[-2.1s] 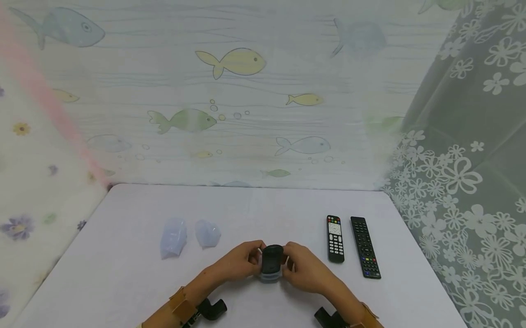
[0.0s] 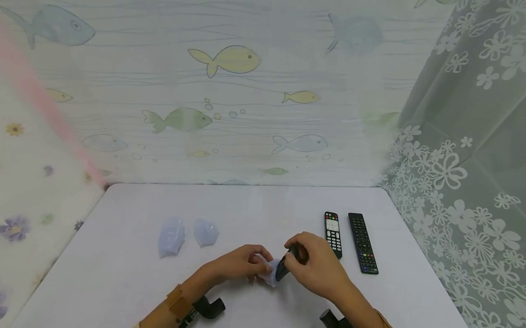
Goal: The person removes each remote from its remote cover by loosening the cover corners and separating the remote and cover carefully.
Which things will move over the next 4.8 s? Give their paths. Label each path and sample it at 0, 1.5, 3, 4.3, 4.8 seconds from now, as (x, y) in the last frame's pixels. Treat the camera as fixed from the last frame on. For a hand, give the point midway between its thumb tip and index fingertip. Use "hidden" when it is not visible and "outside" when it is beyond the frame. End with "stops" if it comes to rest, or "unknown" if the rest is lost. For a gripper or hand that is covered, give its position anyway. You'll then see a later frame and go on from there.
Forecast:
black remote control: (284, 265) (294, 254) (296, 239) (317, 218) (314, 223)
translucent silicone remote cover: (270, 272) (270, 267) (255, 250) (234, 216) (238, 225)
left hand: (269, 266) (260, 267) (241, 255) (225, 223) (232, 229)
right hand: (284, 253) (301, 238) (309, 229) (325, 223) (322, 226)

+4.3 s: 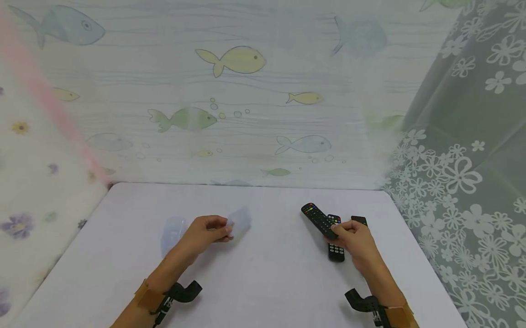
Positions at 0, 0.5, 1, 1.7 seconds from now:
black remote control: (321, 222) (319, 228) (314, 233) (311, 236)
translucent silicone remote cover: (238, 221) (242, 230) (239, 233) (239, 237)
left hand: (228, 228) (236, 234) (239, 241) (235, 252)
right hand: (330, 228) (327, 230) (318, 243) (313, 251)

